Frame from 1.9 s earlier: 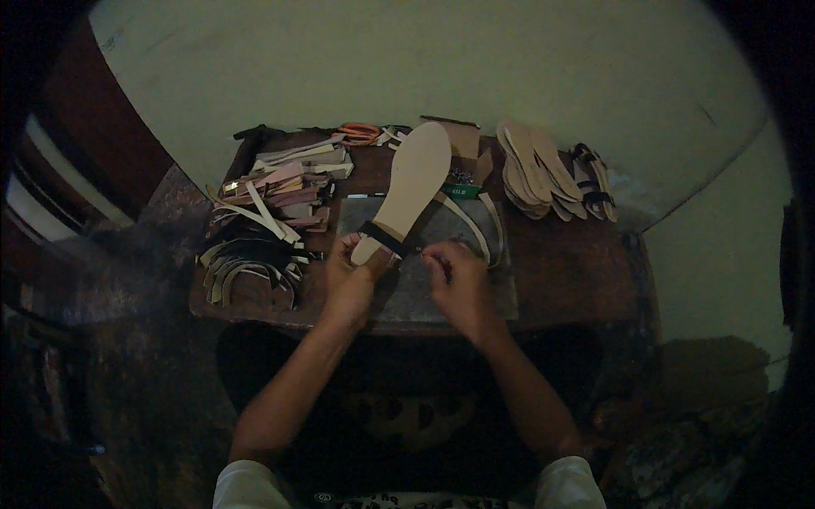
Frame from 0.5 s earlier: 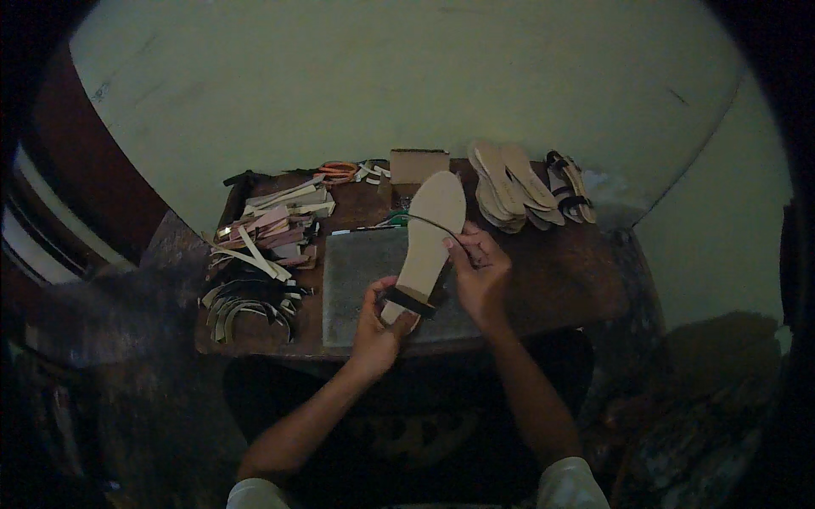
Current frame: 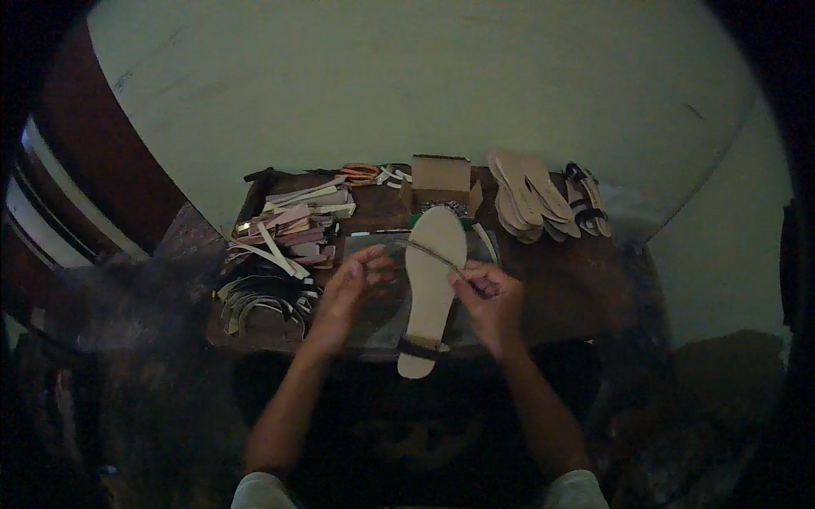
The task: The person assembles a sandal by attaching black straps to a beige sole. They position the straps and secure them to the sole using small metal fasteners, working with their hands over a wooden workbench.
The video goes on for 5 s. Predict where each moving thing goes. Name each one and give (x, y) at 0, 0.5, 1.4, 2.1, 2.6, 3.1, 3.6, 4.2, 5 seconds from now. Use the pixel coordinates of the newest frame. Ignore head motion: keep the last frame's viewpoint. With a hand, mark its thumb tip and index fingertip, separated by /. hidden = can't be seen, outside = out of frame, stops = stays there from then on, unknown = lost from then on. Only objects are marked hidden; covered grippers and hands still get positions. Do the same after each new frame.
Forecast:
beige sandal sole with black heel strap: (430, 293) (425, 298) (421, 309) (422, 312) (424, 303) (417, 305) (415, 306) (418, 305) (402, 294)
black toe strap with beige lining: (437, 255) (427, 275) (422, 269) (427, 269) (426, 274) (422, 281) (419, 282) (421, 278) (417, 271)
left hand: (373, 273)/(380, 253) (396, 293)/(392, 283) (389, 279)/(383, 264) (396, 287)/(392, 271) (408, 293)/(401, 270) (410, 294)/(405, 268) (398, 288)/(401, 272) (410, 294)/(406, 271) (394, 283)/(386, 262)
right hand: (454, 279)/(459, 274) (446, 286)/(454, 280) (438, 287)/(447, 279) (444, 287)/(449, 286) (443, 289)/(449, 288) (437, 297)/(441, 292) (435, 297)/(438, 292) (438, 296)/(441, 291) (453, 288)/(452, 272)

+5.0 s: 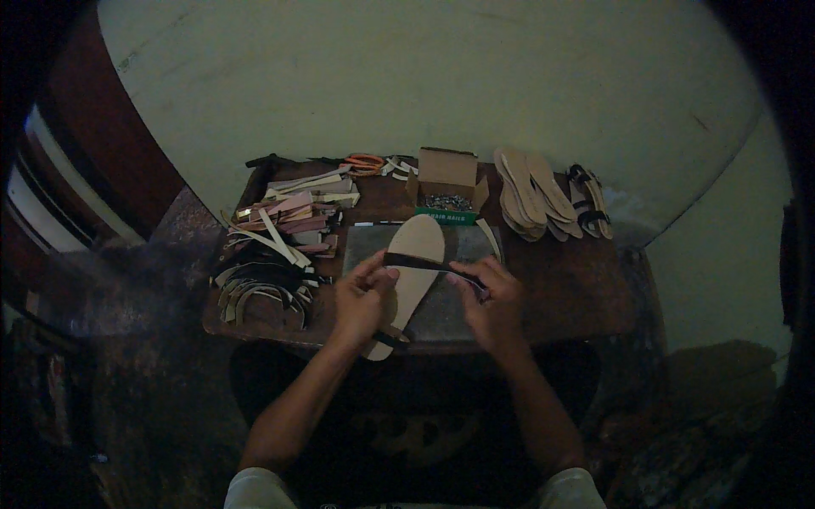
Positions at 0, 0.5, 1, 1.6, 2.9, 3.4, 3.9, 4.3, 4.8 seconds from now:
left hand: (398, 274)/(391, 253) (397, 274)/(398, 261) (403, 276)/(413, 274) (405, 276)/(401, 270) stops
right hand: (459, 282)/(458, 265) (460, 283)/(456, 255) (449, 280)/(450, 263) (454, 276)/(452, 255) (445, 284)/(452, 263) (439, 289)/(445, 273) (439, 288)/(447, 270) (442, 288)/(448, 270) (442, 291)/(441, 264)

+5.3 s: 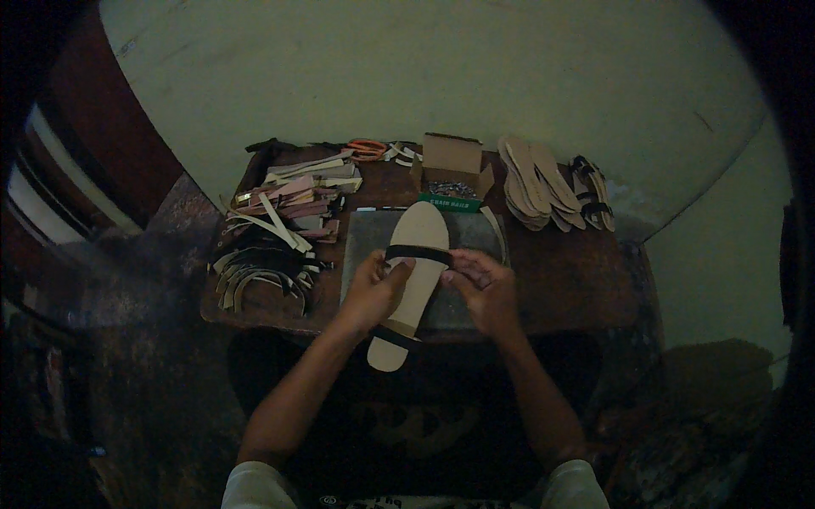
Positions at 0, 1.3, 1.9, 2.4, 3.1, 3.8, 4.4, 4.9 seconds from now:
beige sandal sole with black heel strap: (411, 285) (412, 287) (415, 290) (423, 316) (429, 352) (430, 343) (369, 262) (399, 277)
black toe strap with beige lining: (419, 252) (421, 253) (423, 264) (445, 290) (467, 339) (463, 326) (377, 226) (406, 242)
left hand: (412, 261)/(409, 256) (414, 263)/(410, 259) (418, 274)/(412, 266) (433, 302)/(432, 289) (451, 343)/(457, 334) (442, 326)/(445, 314) (367, 237)/(364, 237) (398, 253)/(389, 250)
right hand: (447, 277)/(449, 255) (448, 274)/(452, 254) (437, 288)/(439, 257) (448, 287)/(445, 262) (463, 325)/(445, 317) (468, 302)/(454, 290) (430, 261)/(432, 253) (456, 258)/(460, 258)

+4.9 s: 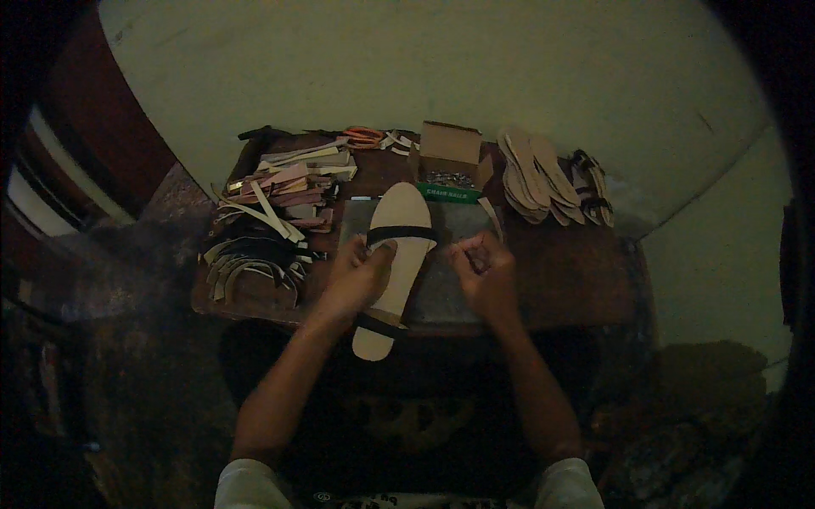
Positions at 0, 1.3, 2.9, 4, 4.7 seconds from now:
beige sandal sole with black heel strap: (393, 268) (420, 285) (425, 283) (416, 283) (419, 284)
black toe strap with beige lining: (401, 232) (411, 252) (423, 257) stops
left hand: (393, 244)/(384, 240) (409, 263)/(407, 264) (418, 269)/(408, 271) (410, 262)/(406, 258) (413, 262)/(409, 257)
right hand: (453, 249)/(457, 249) (440, 265)/(440, 257) (451, 254)/(454, 237) (445, 261)/(444, 246) (451, 258)/(448, 247)

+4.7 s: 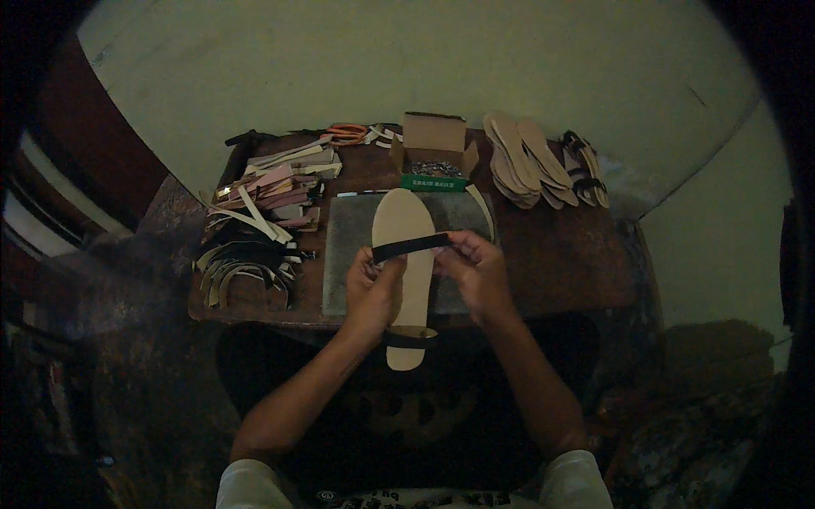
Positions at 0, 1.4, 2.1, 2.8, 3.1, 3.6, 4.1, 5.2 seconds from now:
beige sandal sole with black heel strap: (407, 277) (411, 277) (411, 276) (380, 257) (377, 256) (386, 265) (373, 257) (375, 260)
black toe strap with beige lining: (410, 246) (415, 250) (415, 253) (377, 222) (377, 221) (387, 228) (373, 220) (374, 220)
left hand: (400, 256)/(396, 250) (405, 259)/(399, 255) (405, 260)/(396, 255) (373, 234)/(368, 232) (368, 233)/(368, 234) (380, 238)/(377, 238) (364, 233)/(363, 236) (367, 232)/(365, 236)
right hand: (439, 249)/(436, 238) (435, 252)/(435, 241) (438, 257)/(436, 237) (467, 226)/(468, 214) (483, 230)/(491, 214) (475, 239)/(487, 223) (430, 264)/(428, 254) (422, 267)/(418, 258)

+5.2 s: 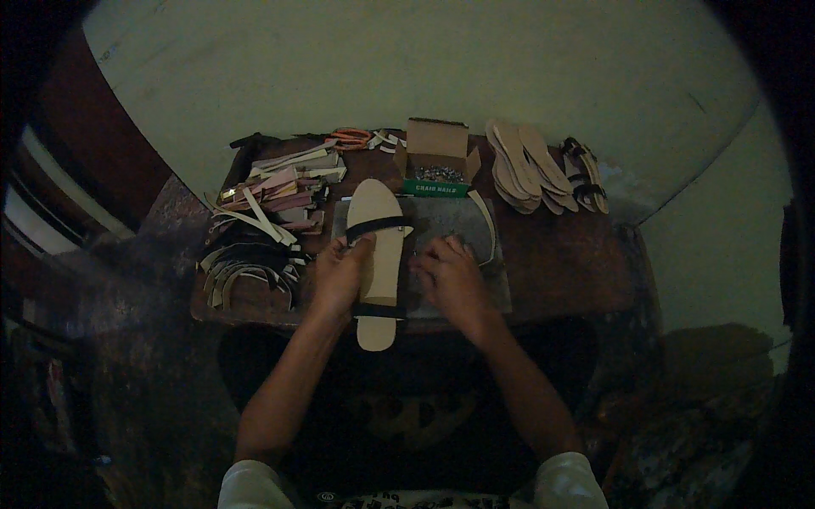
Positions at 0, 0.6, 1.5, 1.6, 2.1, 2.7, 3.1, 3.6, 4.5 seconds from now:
beige sandal sole with black heel strap: (378, 263) (406, 282) (394, 331) (396, 329) (400, 312) (400, 304) (399, 311) (392, 331) (394, 327)
black toe strap with beige lining: (378, 224) (421, 262) (430, 308) (432, 307) (426, 301) (422, 294) (423, 299) (442, 303) (441, 299)
left hand: (371, 236)/(368, 240) (404, 267)/(403, 261) (414, 310)/(419, 303) (415, 309)/(420, 301) (405, 294)/(411, 276) (406, 277)/(411, 265) (404, 284)/(409, 274) (409, 301)/(412, 290) (409, 299)/(411, 288)
right hand: (425, 271)/(420, 261) (471, 240)/(472, 235) (431, 301)/(424, 293) (432, 299)/(425, 290) (431, 289)/(428, 280) (431, 283)/(428, 274) (430, 286)/(427, 276) (439, 292)/(431, 284) (439, 289)/(432, 284)

